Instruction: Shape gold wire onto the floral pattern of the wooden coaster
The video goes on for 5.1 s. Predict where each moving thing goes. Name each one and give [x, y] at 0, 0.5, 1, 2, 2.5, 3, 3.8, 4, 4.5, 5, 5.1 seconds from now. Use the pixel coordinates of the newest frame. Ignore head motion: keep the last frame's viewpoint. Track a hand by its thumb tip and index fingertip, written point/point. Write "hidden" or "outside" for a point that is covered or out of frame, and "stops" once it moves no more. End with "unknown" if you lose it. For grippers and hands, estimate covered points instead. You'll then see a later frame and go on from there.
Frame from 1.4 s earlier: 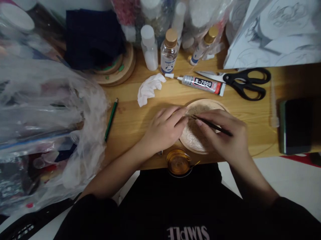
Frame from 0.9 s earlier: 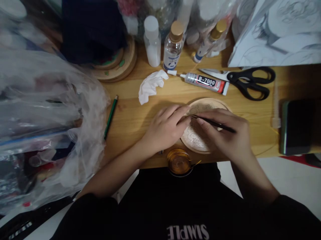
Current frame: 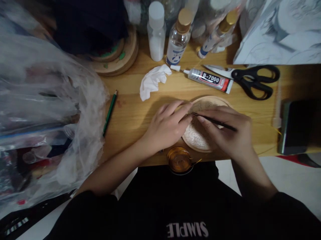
black tweezers: [215, 121] [215, 118] [214, 115] [217, 119] [220, 118] [216, 121] [212, 125] [211, 125] [234, 126] [255, 146] [256, 149]
gold wire strand: [199, 160] [200, 160] [199, 160] [200, 160] [200, 160] [199, 160] [245, 167] [244, 170] [239, 173] [235, 176] [236, 176]
right hand: [199, 120]/[195, 115] [202, 120]/[192, 116] [202, 121]/[190, 117] [200, 120]/[195, 114] [203, 117]/[198, 111] [200, 120]/[197, 114] [201, 117]/[197, 114] [200, 116]/[196, 114] [212, 119]/[212, 117] [228, 141]/[227, 136] [231, 145]/[229, 140]

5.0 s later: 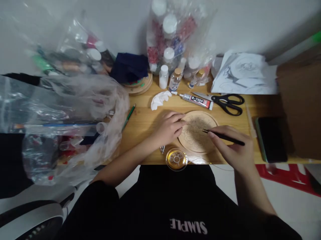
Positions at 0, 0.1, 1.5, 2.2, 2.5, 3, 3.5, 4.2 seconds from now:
black tweezers: [224, 137] [225, 139] [256, 164] [228, 126] [209, 120] [206, 118] [204, 119] [200, 116]
spool of gold wire: [177, 159] [177, 159] [175, 157] [146, 132] stops
gold wire strand: [221, 168] [222, 169] hidden [202, 184] [202, 178] [200, 164] stops
left hand: [182, 126]/[187, 124] [181, 125]/[187, 121] [181, 163]/[185, 144] [175, 147]/[179, 134] [184, 128]/[184, 122] [184, 125]/[185, 122] stops
right hand: [209, 135]/[207, 132] [210, 137]/[208, 134] [238, 158]/[233, 153] [213, 128]/[210, 124] [200, 124]/[194, 121] [198, 122]/[192, 119] [197, 123]/[191, 121] [196, 120]/[187, 120]

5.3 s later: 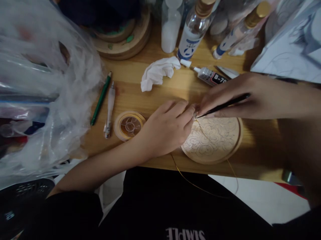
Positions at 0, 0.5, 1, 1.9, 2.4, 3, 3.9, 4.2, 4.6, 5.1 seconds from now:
black tweezers: [223, 106] [223, 105] [238, 136] [218, 155] [212, 152] [235, 119] [227, 114] [227, 114] [224, 113] [221, 109]
gold wire strand: [205, 191] [205, 192] [203, 198] [183, 200] [181, 210] [201, 210] [209, 211] [210, 213] [211, 213] [208, 214]
left hand: [192, 123]/[193, 115] [192, 123]/[193, 115] [190, 123]/[189, 118] [185, 126]/[192, 121] [188, 128]/[192, 121] stops
right hand: [211, 119]/[196, 116] [212, 118]/[198, 114] [225, 136]/[218, 127] [209, 157]/[203, 150] [197, 151]/[192, 145] [218, 124]/[210, 116] [214, 123]/[202, 118] [215, 123]/[200, 118] [212, 122]/[199, 118] [208, 119]/[199, 113]

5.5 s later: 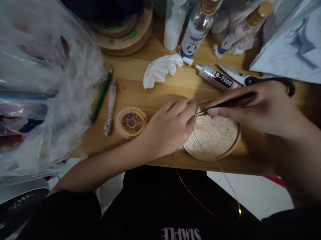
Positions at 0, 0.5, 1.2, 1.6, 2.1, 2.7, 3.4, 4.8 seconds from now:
black tweezers: [225, 104] [229, 108] [228, 108] [228, 109] [227, 110] [226, 121] [228, 118] [228, 117]
right hand: [208, 114]/[205, 106] [215, 117]/[208, 110] [215, 118]/[206, 112] [211, 117]/[206, 112] [209, 117]/[205, 111] [208, 119]/[209, 114] [210, 120]/[212, 112] [209, 119]/[209, 111]

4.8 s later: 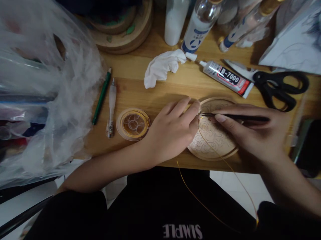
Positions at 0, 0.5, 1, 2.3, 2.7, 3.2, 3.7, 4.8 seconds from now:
black tweezers: [234, 117] [228, 128] [231, 125] [229, 128] [235, 121] [240, 116] [239, 116] [265, 135]
gold wire strand: [228, 227] [228, 227] [228, 224] [234, 220] [214, 225] [198, 207] [190, 199] [190, 212]
round wooden coaster with floral pattern: [215, 128] [217, 128] [217, 128] [219, 127] [216, 130] [217, 137] [217, 138] [211, 147]
left hand: [195, 123]/[195, 118] [195, 123]/[195, 119] [194, 123]/[196, 118] [195, 123]/[196, 117] [190, 126]/[196, 117] [194, 128]/[192, 121] [191, 134]/[192, 123] [191, 131]/[198, 124]
right hand: [214, 119]/[214, 111] [212, 126]/[211, 117] [215, 124]/[217, 114] [214, 126]/[214, 119] [222, 118]/[226, 112] [229, 117]/[228, 110] [231, 118]/[225, 110] [259, 137]/[260, 126]

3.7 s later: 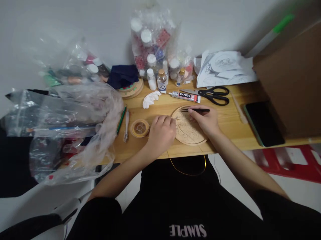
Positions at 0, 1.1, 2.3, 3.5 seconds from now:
black tweezers: [196, 110] [215, 116] stops
black-handled scissors: [207, 94] [207, 94] [211, 96] [223, 124]
left hand: [174, 126]/[173, 121] [172, 123]/[176, 120] [177, 123]/[175, 114] [176, 124]/[178, 123]
right hand: [187, 110]/[187, 109] [206, 116]/[207, 111] [222, 103]/[222, 100] [220, 141]/[223, 134]

